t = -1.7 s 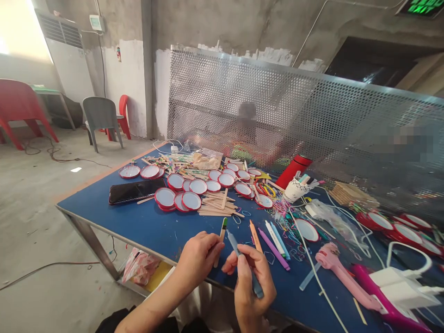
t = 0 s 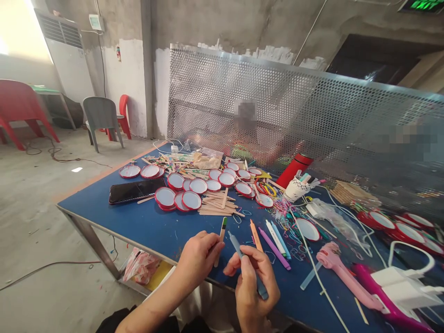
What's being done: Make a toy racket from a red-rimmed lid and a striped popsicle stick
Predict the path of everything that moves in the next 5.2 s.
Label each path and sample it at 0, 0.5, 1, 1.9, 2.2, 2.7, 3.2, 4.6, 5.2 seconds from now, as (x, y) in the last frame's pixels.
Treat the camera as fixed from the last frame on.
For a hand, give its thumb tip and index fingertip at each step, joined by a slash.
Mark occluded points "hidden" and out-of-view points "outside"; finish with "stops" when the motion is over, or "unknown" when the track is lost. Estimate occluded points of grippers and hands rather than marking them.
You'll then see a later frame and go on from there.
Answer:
gray-blue marker: (248, 265) (242, 264) (241, 262) (249, 267) (248, 264) (253, 262) (238, 263) stops
right hand: (244, 254)/(240, 250) (241, 255)/(236, 248) (239, 253)/(234, 246) (245, 257)/(240, 250) (245, 255)/(241, 250) (251, 252)/(248, 248) (237, 256)/(230, 251) stops

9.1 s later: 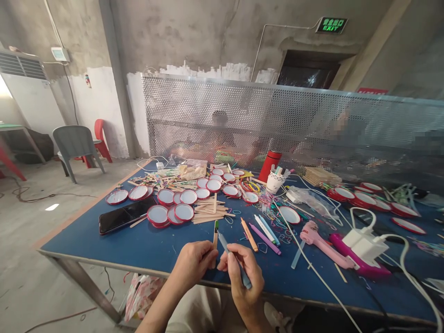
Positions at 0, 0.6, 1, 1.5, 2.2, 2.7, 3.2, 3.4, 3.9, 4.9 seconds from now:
gray-blue marker: (234, 260) (234, 260) (238, 264) (238, 262) (281, 236) hidden hidden hidden (283, 240) (283, 240)
purple marker: (265, 239) (265, 239) (265, 239) (265, 239) (265, 239) (260, 235) (266, 232) (260, 232) (240, 255) (223, 261)
left hand: (215, 249)/(209, 265) (215, 249)/(210, 264) (214, 249)/(209, 264) (214, 249)/(210, 265) (213, 242)/(209, 258) (212, 244)/(209, 255) (212, 244)/(210, 258) stops
right hand: (232, 253)/(227, 249) (232, 254)/(228, 249) (235, 255)/(229, 252) (234, 255)/(229, 250) (275, 230)/(272, 226) (264, 231)/(263, 235) (263, 224)/(264, 225) (263, 230)/(260, 224) (235, 251)/(230, 247) (226, 256)/(219, 250)

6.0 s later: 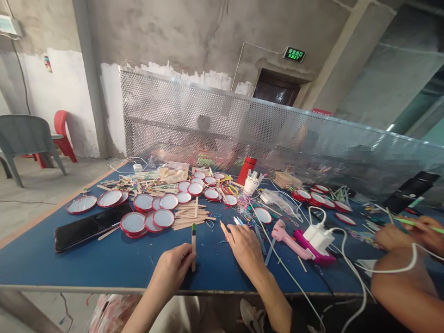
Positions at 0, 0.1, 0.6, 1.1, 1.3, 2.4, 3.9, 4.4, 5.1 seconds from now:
light blue marker: hidden hidden (242, 229) (235, 243) (222, 274) (212, 269) (214, 269) (213, 271) (212, 272)
right hand: (231, 228)/(229, 232) (241, 228)/(236, 229) (248, 228)/(244, 224) (233, 249)/(231, 226) (208, 270)/(208, 252) (201, 256)/(199, 253) stops

